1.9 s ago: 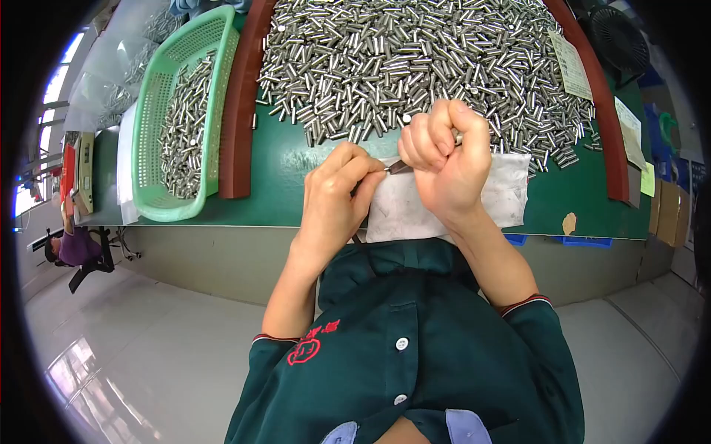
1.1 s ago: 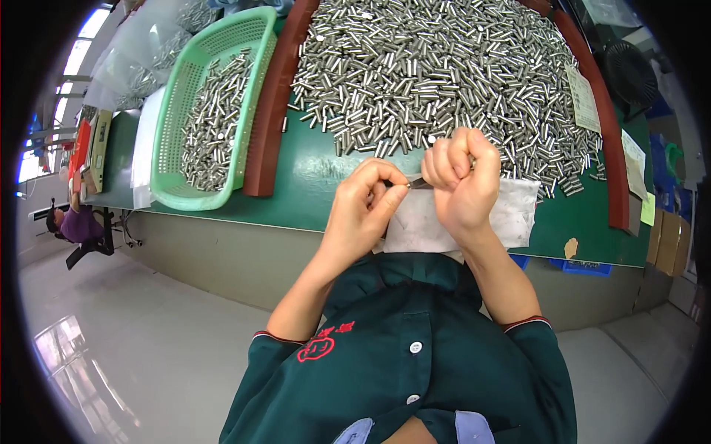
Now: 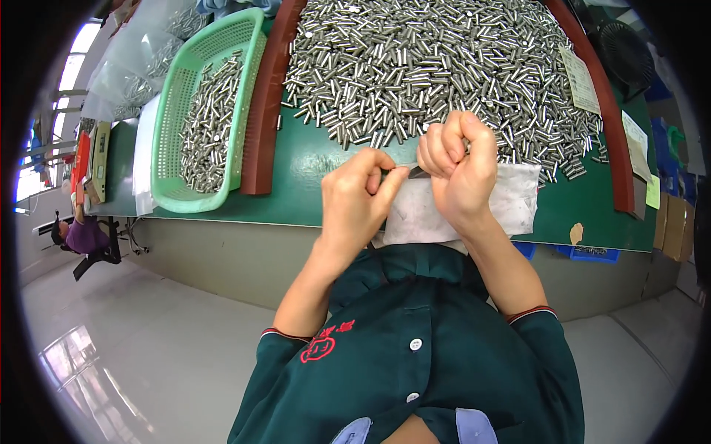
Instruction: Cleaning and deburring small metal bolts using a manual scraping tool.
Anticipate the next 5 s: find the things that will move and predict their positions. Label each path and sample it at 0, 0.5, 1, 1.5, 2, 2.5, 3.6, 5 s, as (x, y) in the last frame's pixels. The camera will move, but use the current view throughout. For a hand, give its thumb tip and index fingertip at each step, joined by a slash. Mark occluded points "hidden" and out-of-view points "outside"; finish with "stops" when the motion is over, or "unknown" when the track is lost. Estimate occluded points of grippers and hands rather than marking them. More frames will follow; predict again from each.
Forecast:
small steel bolt: (404, 166) (402, 181) (386, 170) (381, 163) (293, 147) (210, 140) hidden hidden
left hand: (396, 172)/(380, 173) (396, 187)/(390, 184) (382, 171)/(381, 168) (368, 162)/(376, 158) (169, 143)/(185, 137) (198, 140)/(212, 136) (341, 150)/(343, 138) (334, 162)/(340, 156)

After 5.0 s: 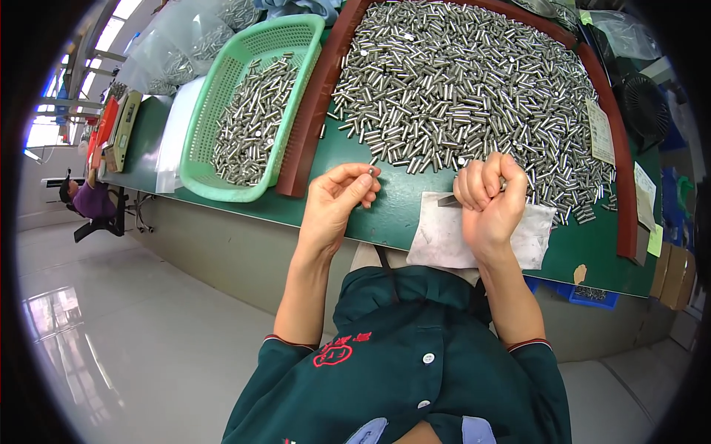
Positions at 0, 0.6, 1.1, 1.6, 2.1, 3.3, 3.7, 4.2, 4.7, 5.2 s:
small steel bolt: (371, 169) (427, 202) (426, 200) (427, 200) (431, 201) hidden hidden hidden hidden hidden
small steel bolt: hidden hidden hidden hidden hidden hidden (374, 164) (421, 203) stops
left hand: (368, 179)/(374, 174) (416, 203)/(412, 198) (417, 204)/(412, 199) (417, 205)/(412, 199) (419, 204)/(415, 200) (367, 167)/(356, 161) (366, 169)/(363, 170) (410, 204)/(405, 203) (417, 206)/(409, 206) (416, 206)/(409, 208)
right hand: (503, 156)/(492, 192) (503, 156)/(492, 191) (501, 155)/(489, 192) (504, 155)/(491, 193) (486, 155)/(474, 195) (494, 155)/(484, 194) (490, 157)/(481, 192) (494, 154)/(482, 191) stops

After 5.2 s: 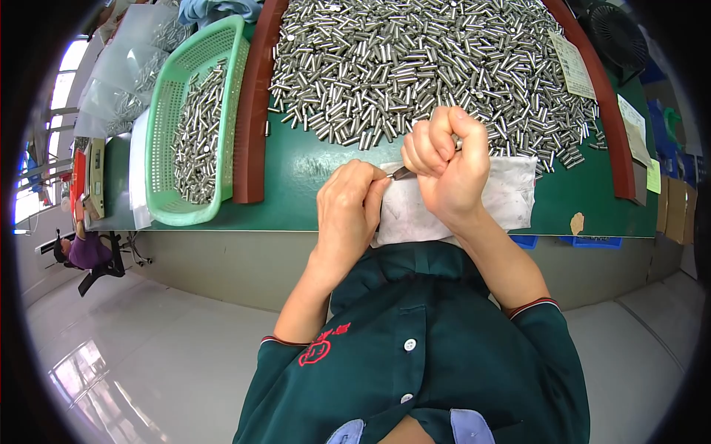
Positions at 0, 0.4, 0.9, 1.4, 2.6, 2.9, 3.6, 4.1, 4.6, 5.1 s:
small steel bolt: (389, 178) (388, 176) (327, 170) hidden hidden hidden hidden hidden hidden hidden
small steel bolt: hidden hidden hidden hidden hidden hidden hidden (344, 150) (364, 160) (389, 173)
left hand: (380, 182)/(372, 186) (379, 181)/(373, 182) (299, 146)/(327, 156) (377, 145)/(367, 139) (331, 153)/(343, 145) (314, 143)/(329, 151) (348, 148)/(340, 151) (336, 157)/(341, 146) (361, 167)/(361, 159) (379, 178)/(372, 176)
right hand: (452, 107)/(448, 154) (455, 111)/(450, 153) (465, 107)/(462, 151) (464, 109)/(458, 148) (465, 106)/(460, 149) (466, 107)/(461, 149) (465, 106)/(459, 147) (461, 106)/(458, 147) (465, 107)/(462, 147) (455, 108)/(451, 148)

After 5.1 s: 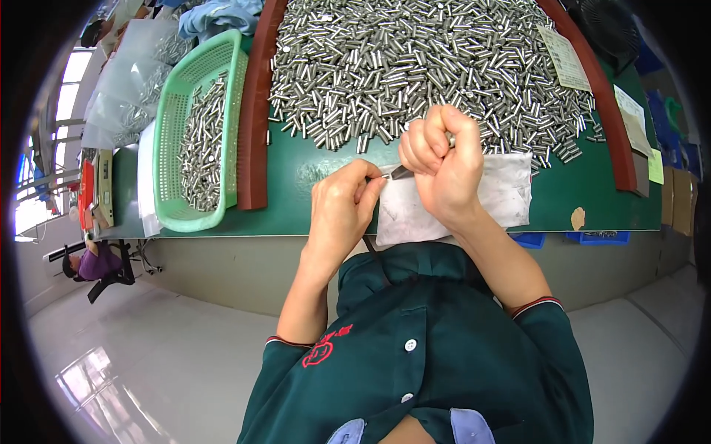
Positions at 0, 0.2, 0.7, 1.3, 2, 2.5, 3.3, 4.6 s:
metal scraping tool: (401, 172) (400, 173) (395, 173) (388, 174) (414, 164) (413, 166) stops
small steel bolt: (386, 176) (385, 177) (385, 177) (387, 178) (343, 159) hidden hidden hidden
small steel bolt: hidden hidden hidden hidden hidden hidden (365, 161) (395, 177)
left hand: (377, 182)/(370, 180) (376, 184)/(369, 182) (377, 181)/(370, 180) (378, 183)/(371, 186) (327, 155)/(346, 149) (348, 156)/(351, 146) (358, 165)/(364, 162) (385, 180)/(379, 179)

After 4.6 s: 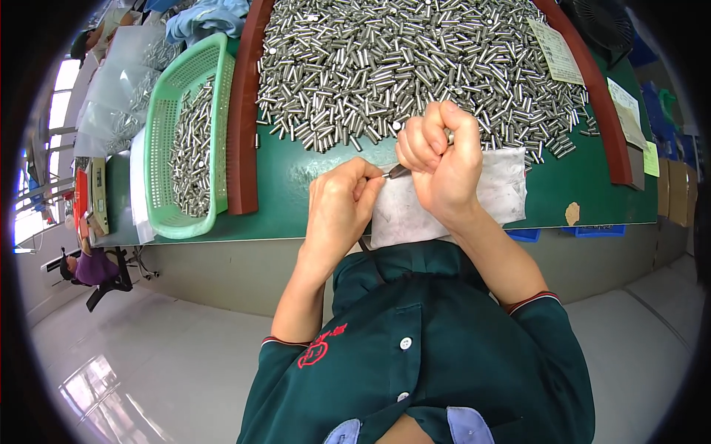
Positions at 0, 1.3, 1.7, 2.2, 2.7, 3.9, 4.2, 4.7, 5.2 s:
small steel bolt: (384, 176) (316, 167) hidden hidden hidden hidden hidden hidden hidden
small steel bolt: hidden hidden hidden (387, 175) (385, 178) (384, 176) (338, 167) hidden hidden
left hand: (375, 180)/(368, 179) (313, 154)/(329, 157) (346, 153)/(348, 145) (376, 184)/(372, 180) (377, 185)/(369, 184) (376, 183)/(369, 183) (333, 168)/(343, 165) (155, 192)/(166, 174) (294, 145)/(289, 144)
right hand: (442, 104)/(440, 148) (450, 107)/(446, 148) (453, 105)/(449, 147) (441, 109)/(443, 150) (438, 110)/(440, 151) (423, 116)/(425, 158) (428, 113)/(435, 156) (432, 111)/(434, 154) (434, 112)/(437, 155)

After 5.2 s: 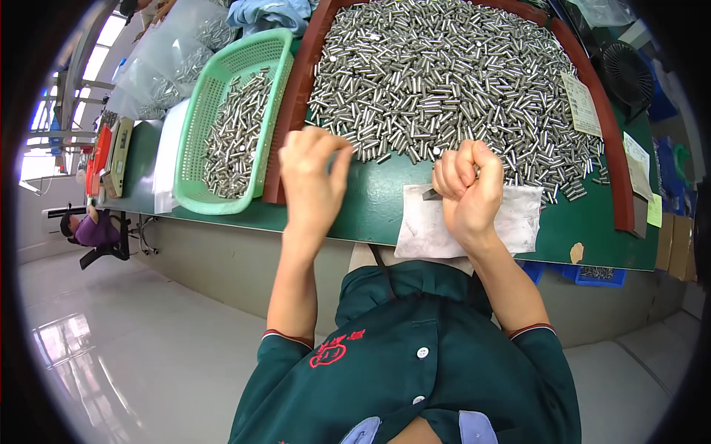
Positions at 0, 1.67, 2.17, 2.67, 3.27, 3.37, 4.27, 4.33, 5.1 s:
left hand: (341, 150)/(337, 148) (403, 203)/(400, 200) (405, 204)/(403, 201) (405, 204)/(403, 201) (405, 203)/(403, 200) (404, 202)/(401, 198) (382, 162)/(375, 161) (388, 161)/(377, 159) (380, 169)/(378, 160)

